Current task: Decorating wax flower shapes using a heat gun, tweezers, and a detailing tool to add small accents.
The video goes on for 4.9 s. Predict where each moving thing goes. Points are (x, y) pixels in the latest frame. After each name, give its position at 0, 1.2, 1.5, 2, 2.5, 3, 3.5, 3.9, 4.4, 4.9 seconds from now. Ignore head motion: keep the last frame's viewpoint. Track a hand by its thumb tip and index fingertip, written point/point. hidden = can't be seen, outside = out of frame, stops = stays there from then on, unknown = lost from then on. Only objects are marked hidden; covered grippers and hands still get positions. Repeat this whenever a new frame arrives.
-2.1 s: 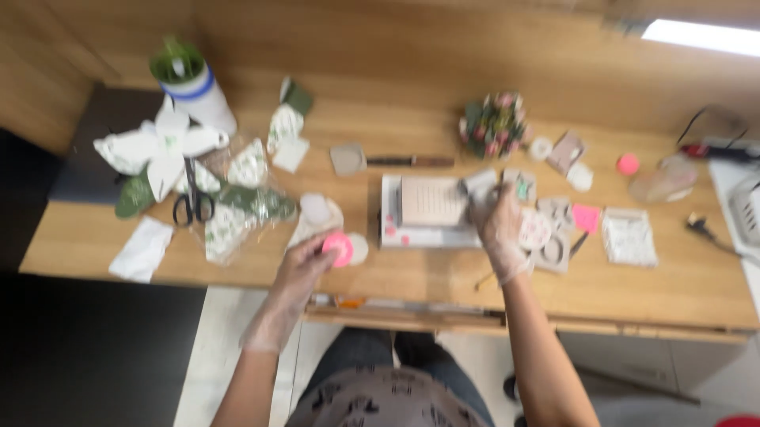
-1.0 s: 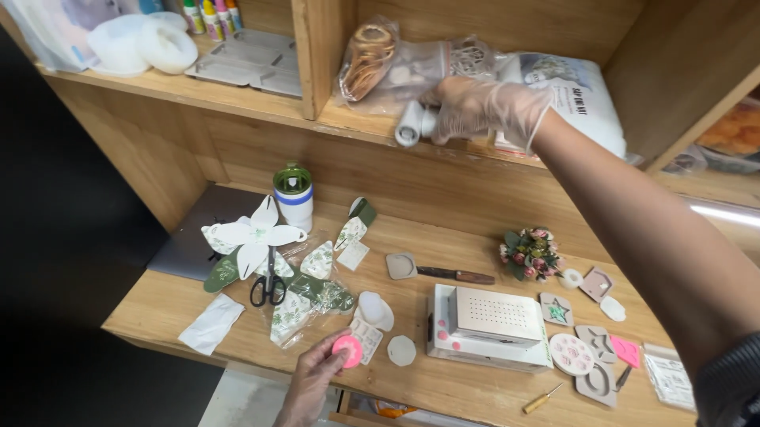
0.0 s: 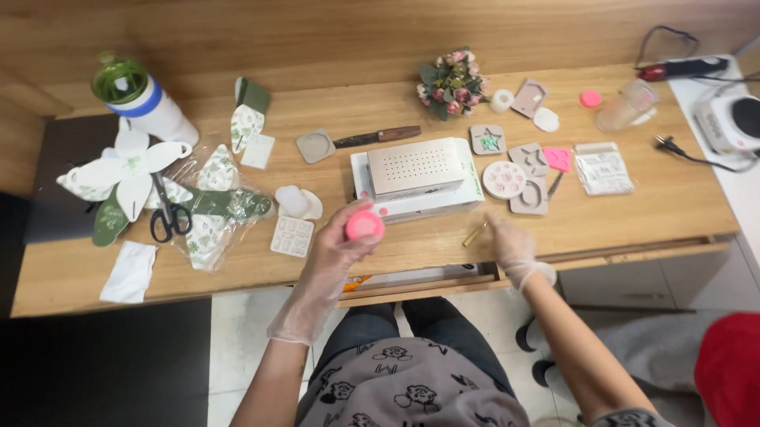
round pink silicone flower mold: (365, 227) (403, 225) (404, 226) (409, 222) (411, 221) (411, 221) (412, 222) (415, 225) stops
wooden-handled needle tool: (476, 234) (496, 235) (499, 235) (496, 225) (495, 219) (494, 218) (497, 217) (493, 218) (491, 208) (484, 206)
pink wax flower: (365, 225) (404, 226) (405, 227) (410, 223) (412, 222) (411, 222) (412, 223) (416, 226) stops
left hand: (379, 241)/(368, 199) (417, 243)/(416, 196) (415, 243)/(417, 195) (419, 242)/(421, 197) (416, 242)/(422, 197) (420, 241)/(425, 198) (423, 245)/(426, 201) (426, 246)/(432, 198) (425, 251)/(428, 206) (429, 250)/(434, 195)
right hand: (497, 232)/(492, 230) (474, 230)/(458, 228) (476, 229)/(465, 227) (475, 221)/(463, 219) (467, 212)/(462, 214) (468, 208)/(465, 214) (470, 206)/(467, 210) (468, 205)/(462, 211) (465, 200)/(458, 205) (462, 200)/(456, 207)

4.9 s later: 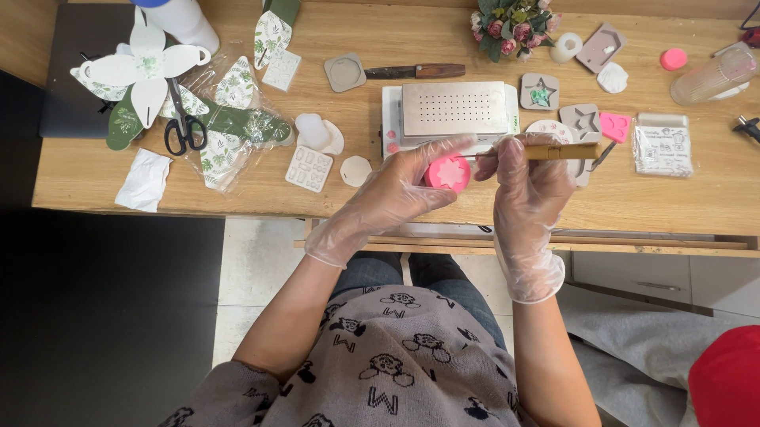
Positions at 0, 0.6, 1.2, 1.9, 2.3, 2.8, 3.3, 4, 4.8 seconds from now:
round pink silicone flower mold: (449, 173) (449, 166) (448, 168) (451, 174) (451, 169) (447, 164) (446, 176) (441, 184) (412, 161)
wooden-handled needle tool: (540, 152) (532, 141) (535, 141) (531, 135) (541, 132) (551, 151) (506, 170) (492, 174) (496, 197)
pink wax flower: (450, 174) (449, 167) (449, 169) (452, 175) (452, 170) (446, 166) (446, 178) (441, 185) (412, 161)
left hand: (461, 200)/(477, 136) (452, 187)/(464, 139) (452, 190)/(468, 134) (451, 196)/(473, 143) (445, 188)/(466, 114) (454, 184)/(445, 139) (437, 163)/(445, 169) (430, 158)/(436, 182) (401, 156)/(404, 163)
right hand: (514, 142)/(503, 151) (505, 136)/(496, 143) (514, 131)/(502, 139) (502, 131)/(495, 142) (513, 123)/(502, 136) (536, 128)/(523, 130) (460, 170)/(481, 159) (451, 175)/(466, 164) (480, 154)/(471, 152)

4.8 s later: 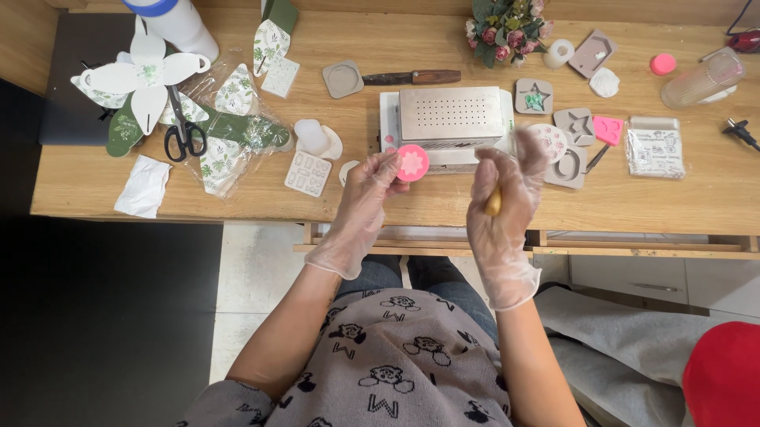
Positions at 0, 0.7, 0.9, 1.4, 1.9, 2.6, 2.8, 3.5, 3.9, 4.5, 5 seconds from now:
round pink silicone flower mold: (411, 163) (400, 149) (399, 148) (398, 151) (398, 155) (400, 157) (402, 157) (397, 151) (405, 149) (415, 154) (412, 155)
wooden-handled needle tool: (494, 198) (425, 173) (436, 170) (439, 171) (437, 173) (433, 176) (440, 173) (472, 179) (478, 182) (493, 188) (498, 187)
pink wax flower: (411, 163) (405, 150) (406, 149) (406, 151) (406, 155) (410, 157) (422, 152) (453, 141) (457, 142) (470, 142) (475, 144)
left hand: (400, 158)/(403, 165) (394, 146)/(399, 150) (394, 149)/(401, 155) (395, 154)/(399, 160) (390, 153)/(398, 168) (393, 156)/(397, 175) (395, 156)/(396, 171) (389, 146)/(395, 165) (393, 141)/(403, 160) (398, 151)/(404, 167) (400, 155)/(402, 170)
right hand: (478, 156)/(470, 154) (399, 167)/(418, 138) (398, 164)/(411, 139) (402, 165)/(409, 149) (399, 167)/(405, 154) (403, 165)/(409, 152) (415, 152)/(418, 147) (475, 144)/(446, 132) (493, 143)/(453, 136) (506, 147)/(467, 136) (504, 147)/(461, 138)

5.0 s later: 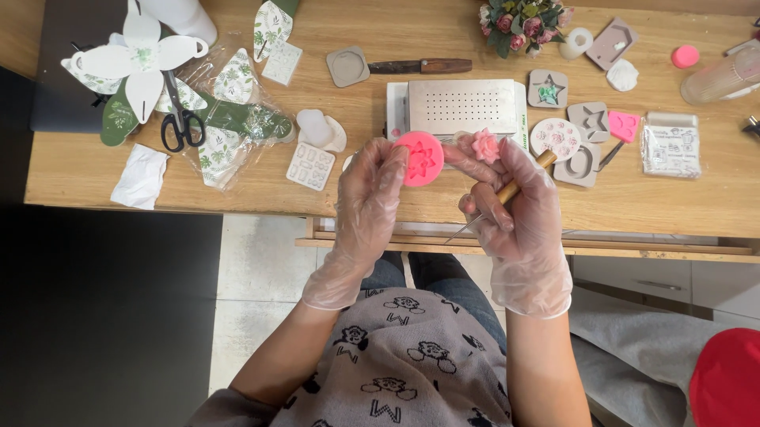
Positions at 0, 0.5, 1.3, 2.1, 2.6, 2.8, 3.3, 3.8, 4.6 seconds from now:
round pink silicone flower mold: (418, 159) (404, 153) (419, 135) (469, 158) (445, 166) (432, 163) (421, 150) (440, 154) (425, 137)
wooden-handled needle tool: (507, 192) (520, 192) (486, 110) (539, 174) (501, 190) (482, 193) (474, 174) (488, 167) (478, 146)
pink wax flower: (484, 146) (481, 150) (465, 108) stops
left hand: (405, 160)/(407, 174) (398, 145)/(388, 152) (394, 138)/(403, 135) (448, 161)/(463, 165) (414, 149)/(453, 162) (402, 145)/(441, 160) (403, 136)/(421, 137) (416, 139)/(437, 163) (401, 112)/(430, 130)
right hand: (515, 149)/(469, 139) (506, 153)/(473, 156) (473, 106)/(471, 107) (493, 145)/(476, 171) (476, 161)/(470, 186) (458, 158)/(456, 185) (440, 144)/(451, 126) (459, 155)/(446, 129) (436, 132)/(443, 128)

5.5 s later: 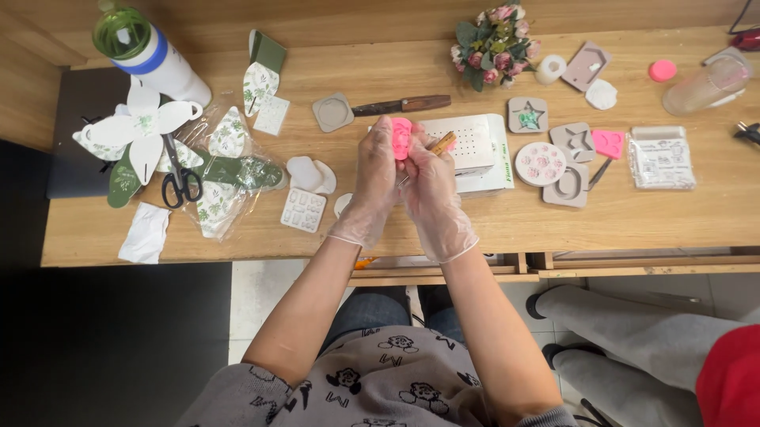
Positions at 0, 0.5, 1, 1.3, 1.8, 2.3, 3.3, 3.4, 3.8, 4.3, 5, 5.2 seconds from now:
round pink silicone flower mold: (400, 138) (399, 139) (398, 134) (403, 136) (429, 143) (418, 138) (428, 140) (427, 144) (385, 156) (448, 187) (323, 205) (242, 240)
wooden-handled needle tool: (436, 147) (436, 153) (428, 142) (432, 146) (455, 152) (458, 148) (445, 156) (456, 154) (510, 144) outside (513, 125) (371, 132)
left hand: (392, 121)/(414, 124) (386, 126)/(403, 134) (391, 130)/(401, 135) (396, 129)/(403, 137) (431, 115)/(423, 129) (409, 112)/(425, 133) (427, 120)/(421, 114) (413, 116)/(433, 113) (372, 127)/(383, 136) (441, 160)/(456, 149) (307, 188)/(312, 180) (216, 221)/(229, 230)
right hand: (409, 135)/(411, 136) (408, 139)/(407, 145) (394, 145)/(398, 147) (404, 144)/(404, 148) (428, 140)/(426, 139) (421, 149)/(420, 146) (433, 157)/(432, 152) (435, 153)/(431, 150) (475, 135)/(472, 137) outside (469, 137)/(465, 137) (343, 156)/(341, 152)

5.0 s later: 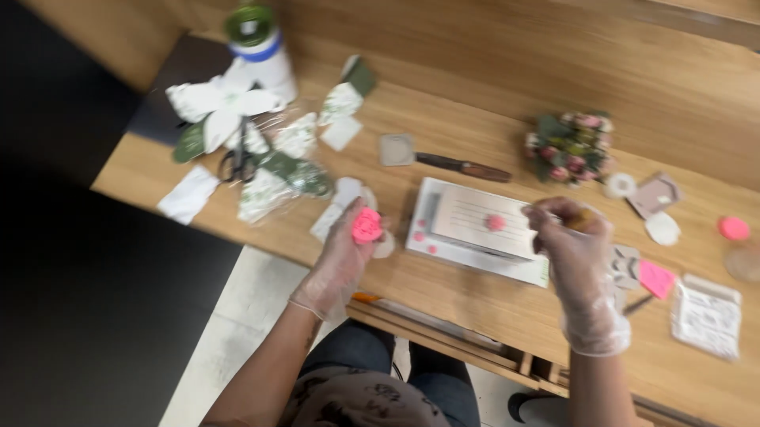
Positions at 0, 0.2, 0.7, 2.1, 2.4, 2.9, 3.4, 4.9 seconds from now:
round pink silicone flower mold: (367, 225) (283, 227) (205, 285) (295, 197) (294, 209) (301, 219) (313, 228) (487, 300)
wooden-handled needle tool: (576, 222) (439, 178) (263, 86) (335, 199) (339, 224) (350, 232) (367, 232) (527, 317)
left hand: (359, 205)/(365, 200) (270, 203)/(276, 214) (186, 270)/(195, 283) (280, 214)/(262, 193) (291, 216)/(278, 196) (292, 227)/(287, 212) (296, 234)/(299, 228) (219, 121)/(222, 115)
right hand: (529, 217)/(525, 215) (405, 190)/(405, 186) (252, 101)/(253, 103) (302, 198)/(308, 191) (314, 206)/(305, 224) (319, 213)/(309, 220) (336, 221)/(325, 228) (496, 302)/(493, 310)

